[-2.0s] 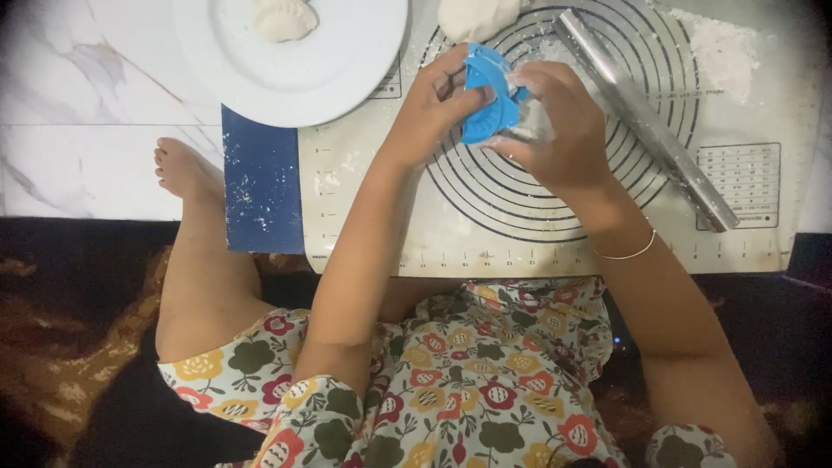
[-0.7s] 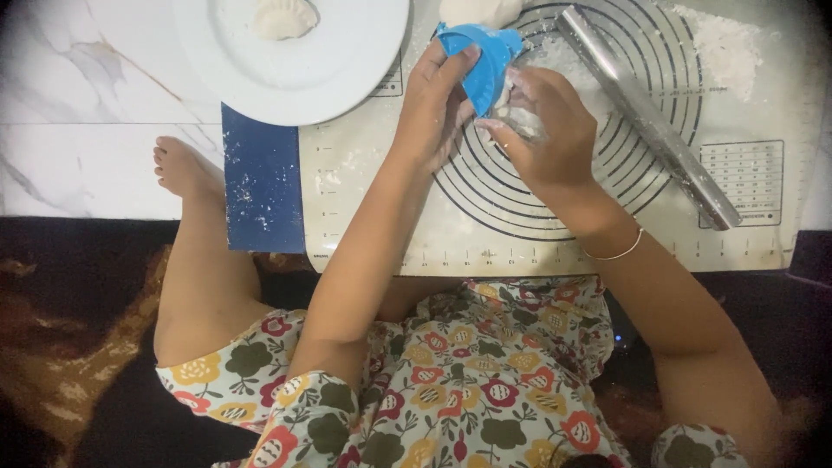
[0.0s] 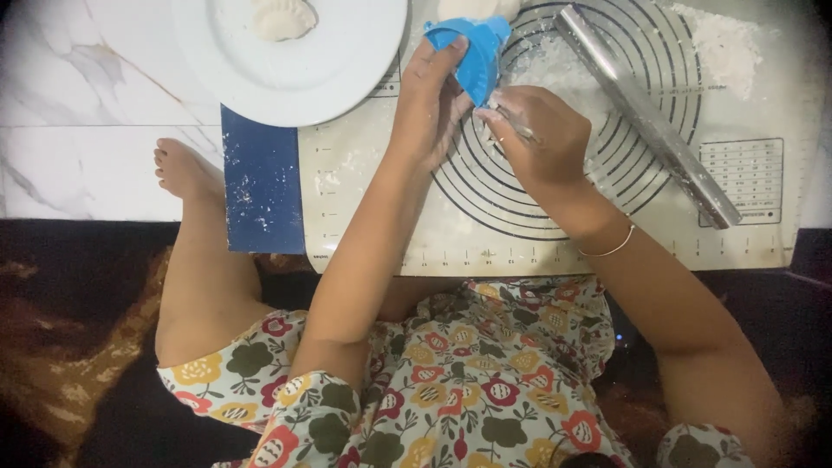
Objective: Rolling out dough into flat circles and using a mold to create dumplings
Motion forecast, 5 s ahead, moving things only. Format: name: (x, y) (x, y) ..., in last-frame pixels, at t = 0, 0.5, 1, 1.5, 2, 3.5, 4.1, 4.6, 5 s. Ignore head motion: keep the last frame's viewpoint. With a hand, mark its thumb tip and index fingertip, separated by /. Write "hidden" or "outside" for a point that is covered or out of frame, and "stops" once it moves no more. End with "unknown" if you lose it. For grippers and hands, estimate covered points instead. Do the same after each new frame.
blue dumpling mold: (473, 55) (434, 45) (479, 74) (529, 47) (531, 48) (525, 64) (491, 34) (430, 129) (429, 155)
crimped white dumpling: hidden (442, 40) (485, 74) (527, 54) (529, 54) (555, 59) (586, 49) (538, 69) (535, 70)
clump of dough scraps: (510, 117) (482, 87) (494, 124) stops
left hand: (455, 48)/(471, 39) (403, 46)/(418, 35) (458, 94)/(479, 52) (503, 104)/(500, 35) (503, 98)/(503, 52) (517, 127)/(518, 75) (466, 67)/(463, 23) (415, 81)/(444, 83) (431, 116)/(445, 116)
right hand: (484, 116)/(497, 96) (487, 114)/(487, 108) (513, 110)/(530, 51) (541, 81)/(559, 67) (555, 74)/(563, 66) (531, 85)/(566, 42) (576, 59)/(593, 32) (551, 85)/(545, 37) (548, 90)/(548, 39)

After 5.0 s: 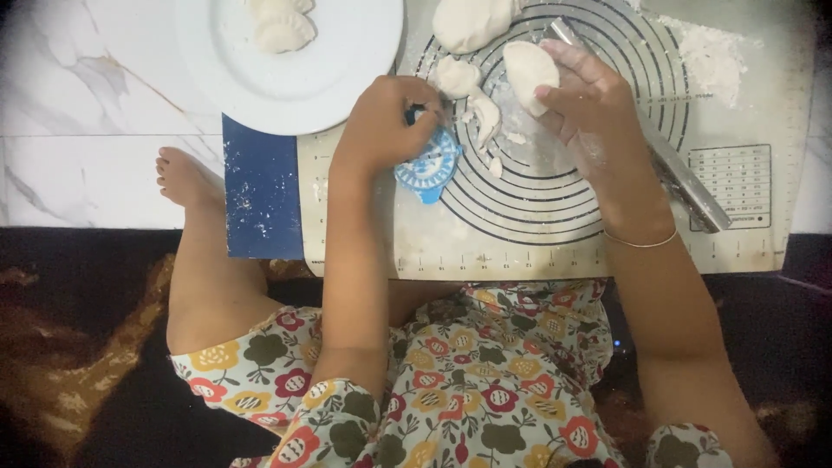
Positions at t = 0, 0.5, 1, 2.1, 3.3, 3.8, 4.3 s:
blue dumpling mold: (428, 160) (415, 126) stops
crimped white dumpling: (530, 75) (511, 100) (478, 86) (304, 61) (312, 59) stops
clump of dough scraps: (468, 95) (468, 95) (468, 95) (468, 95) (468, 95) (467, 113) (466, 129)
left hand: (428, 120)/(442, 121) (514, 153)/(516, 69) (489, 116)/(478, 54) (319, 93)/(286, 43) (285, 43)/(273, 26) (283, 41)/(272, 25) (279, 40)/(272, 27)
right hand: (544, 95)/(543, 45) (527, 113)/(522, 67) (550, 86)/(538, 45) (565, 71)/(549, 48) (488, 213)/(476, 101) (466, 141)/(478, 119) (469, 125)/(480, 125)

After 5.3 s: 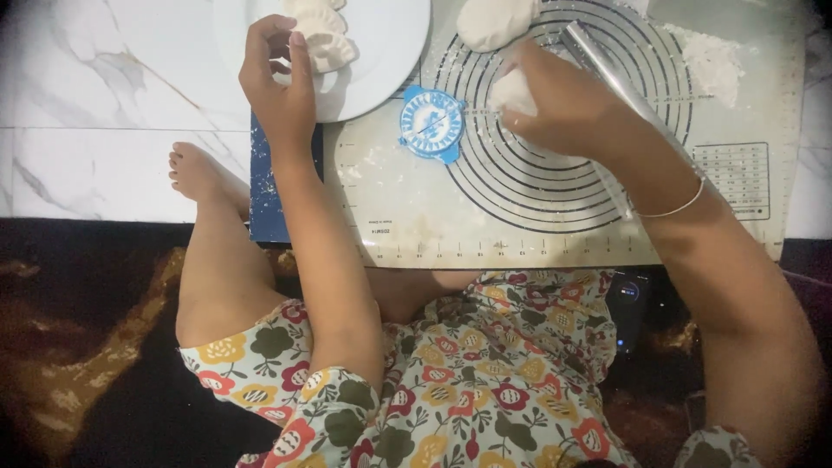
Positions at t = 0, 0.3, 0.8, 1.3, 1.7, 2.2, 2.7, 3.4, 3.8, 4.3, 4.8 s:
clump of dough scraps: (512, 94) (511, 110) (518, 107) (518, 107) (518, 107) (518, 107) (518, 107) (518, 107) hidden hidden hidden
left hand: (300, 39)/(298, 27) (299, 37)/(298, 26) (302, 42)/(299, 31) (305, 43)/(302, 32) (304, 44)/(303, 35) (302, 44)/(303, 37) (300, 38)/(303, 33) (447, 67)/(445, 31) (548, 119)/(553, 66) (556, 110)/(538, 90) (542, 119)/(540, 87)
right hand: (516, 113)/(514, 70) (517, 129)/(502, 92) (537, 169)/(537, 137) (484, 173)/(470, 140) (507, 174)/(498, 156) (518, 171)/(523, 136) (498, 165)/(495, 149) (560, 95)/(561, 73) (551, 114)/(555, 58) (571, 92)/(566, 61) (579, 83)/(582, 42)

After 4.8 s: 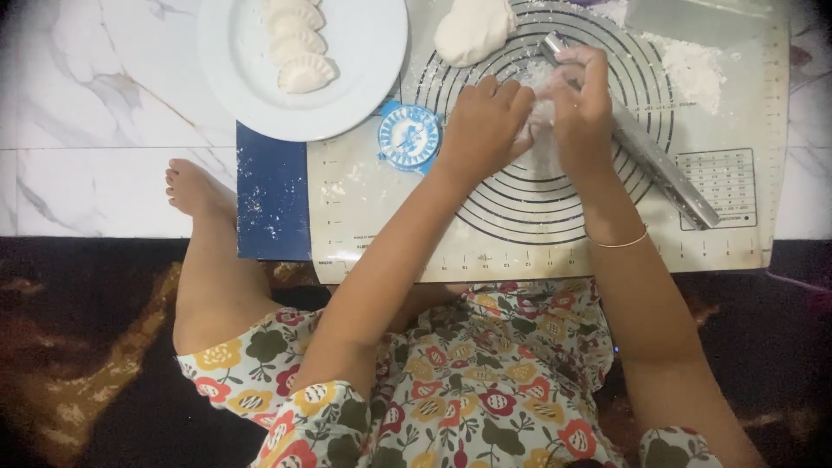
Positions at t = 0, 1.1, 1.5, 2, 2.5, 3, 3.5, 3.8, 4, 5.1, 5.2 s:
clump of dough scraps: hidden hidden hidden (472, 68) (458, 58) (467, 81) (470, 88) (486, 94) (487, 90) (473, 90) (472, 89)
left hand: (526, 128)/(522, 98) (541, 94)/(515, 107) (529, 89)/(518, 104) (436, 33)/(472, 24) (434, 21)/outside (434, 18)/(477, 42) (459, 29)/(473, 67) (473, 41)/(493, 75) (460, 40)/(497, 69) (444, 37)/(494, 46) (443, 37)/(484, 57)
right hand: (559, 94)/(560, 53) (585, 68)/(566, 76) (586, 66)/(564, 76) (548, 91)/(540, 95) (494, 148)/(487, 126) (519, 164)/(507, 152) (528, 146)/(525, 127) (516, 114)/(521, 80) (516, 104)/(520, 61) (475, 128)/(483, 84) (474, 128)/(482, 85)

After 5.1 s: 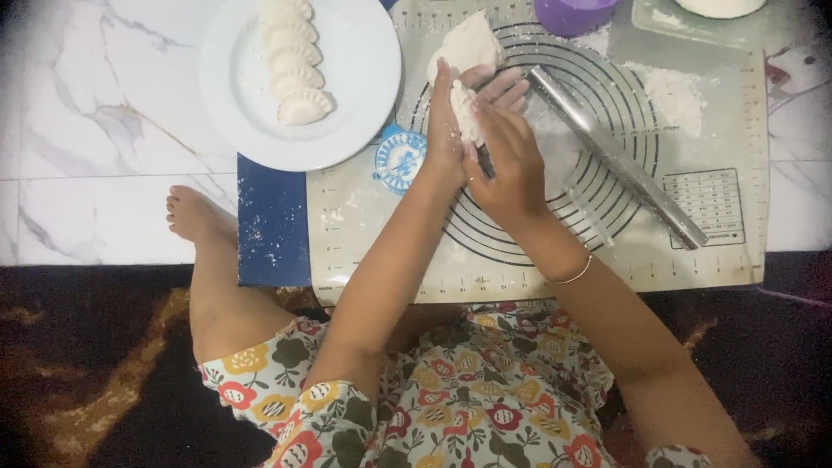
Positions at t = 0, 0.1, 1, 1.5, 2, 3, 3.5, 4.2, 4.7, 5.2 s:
clump of dough scraps: (465, 113) (464, 112) (472, 107) (537, 107) (536, 122) (473, 168) (458, 173) (445, 160) (475, 129) (471, 142)
left hand: (436, 65)/(484, 72) (436, 65)/(474, 83) (434, 59)/(494, 52) (427, 58)/(486, 35) (450, 83)/(510, 76) (355, 47)/(416, 26) (363, 44)/(425, 30) (355, 46)/(419, 28) (352, 43)/(418, 24) (355, 41)/(426, 25)
right hand: (468, 148)/(474, 108) (468, 148)/(473, 109) (475, 137)/(513, 87) (539, 102)/(541, 61) (523, 111)/(532, 87) (487, 183)/(467, 160) (439, 180)/(457, 160) (440, 148)/(446, 149) (458, 117)/(467, 122) (463, 127)/(473, 137)

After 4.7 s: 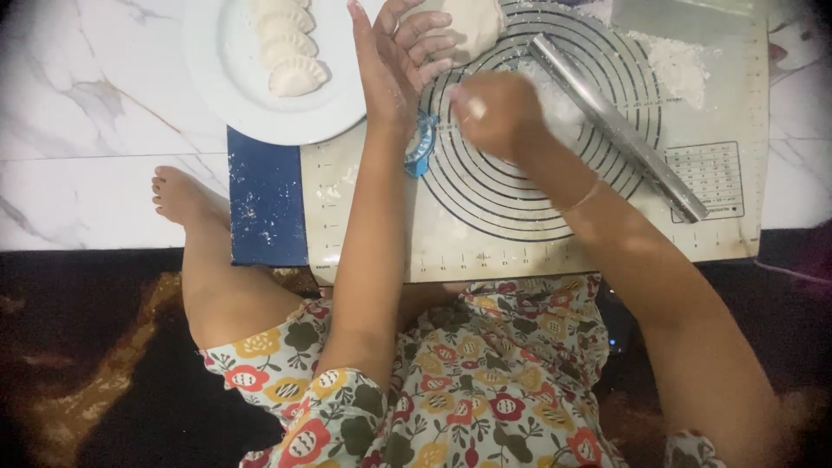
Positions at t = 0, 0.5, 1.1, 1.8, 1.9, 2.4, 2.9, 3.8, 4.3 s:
clump of dough scraps: (474, 109) (472, 122) (466, 123) (471, 132) (469, 132) (463, 124) (502, 62) (473, 81) (484, 85)
left hand: (347, 14)/outside (351, 12)/outside (353, 13)/outside (364, 15)/(433, 1) (364, 15)/(433, 3) (383, 12)/(440, 3) (476, 41)/(487, 8) (450, 27)/(485, 66) (473, 40)/(496, 86)
right hand: (458, 97)/(467, 102) (464, 107)/(473, 118) (451, 117)/(471, 111) (458, 127)/(474, 121) (459, 124)/(474, 122) (458, 108)/(473, 117) (509, 74)/(523, 20) (536, 45)/(528, 29) (529, 46)/(520, 37)

